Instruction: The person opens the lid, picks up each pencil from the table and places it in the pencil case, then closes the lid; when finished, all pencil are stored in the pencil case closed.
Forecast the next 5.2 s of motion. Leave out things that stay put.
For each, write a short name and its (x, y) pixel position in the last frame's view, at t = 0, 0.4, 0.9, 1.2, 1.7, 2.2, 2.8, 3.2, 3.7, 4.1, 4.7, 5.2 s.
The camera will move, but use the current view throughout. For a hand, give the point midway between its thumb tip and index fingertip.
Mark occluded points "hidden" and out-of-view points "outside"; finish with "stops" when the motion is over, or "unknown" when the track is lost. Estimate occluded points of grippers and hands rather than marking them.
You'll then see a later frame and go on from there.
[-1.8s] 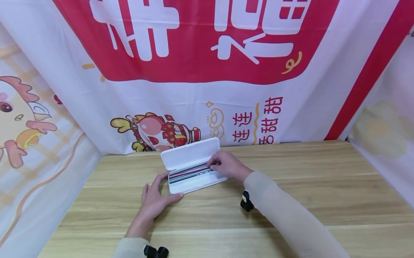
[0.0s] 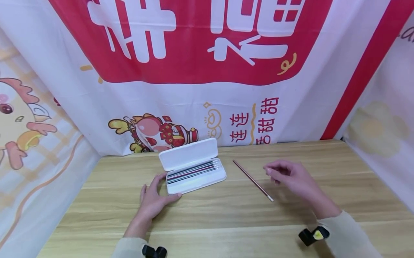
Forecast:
red pencil with eraser: (253, 181) (252, 180) (252, 179) (254, 179) (257, 179) (259, 176) (274, 153) (252, 156) (212, 160) (195, 165) (192, 168) (191, 169)
right hand: (261, 169) (261, 187) (263, 194) (265, 196) (266, 196) (269, 190) (285, 173) (268, 170) (233, 157) (215, 160) (208, 161) (216, 148)

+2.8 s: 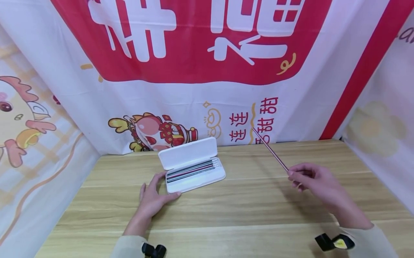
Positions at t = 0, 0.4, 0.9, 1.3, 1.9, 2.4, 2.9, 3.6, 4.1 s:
white hinged pencil case: (192, 166) (192, 166) (192, 166) (192, 166) hidden hidden (192, 167) (195, 174) (194, 175)
red pencil with eraser: (273, 153) (252, 155) (212, 159) (195, 164) (191, 168) (191, 169) (191, 169) hidden hidden
right hand: (284, 172) (267, 169) (232, 157) (215, 159) (207, 160) (215, 147) (212, 142) (215, 166) (214, 166)

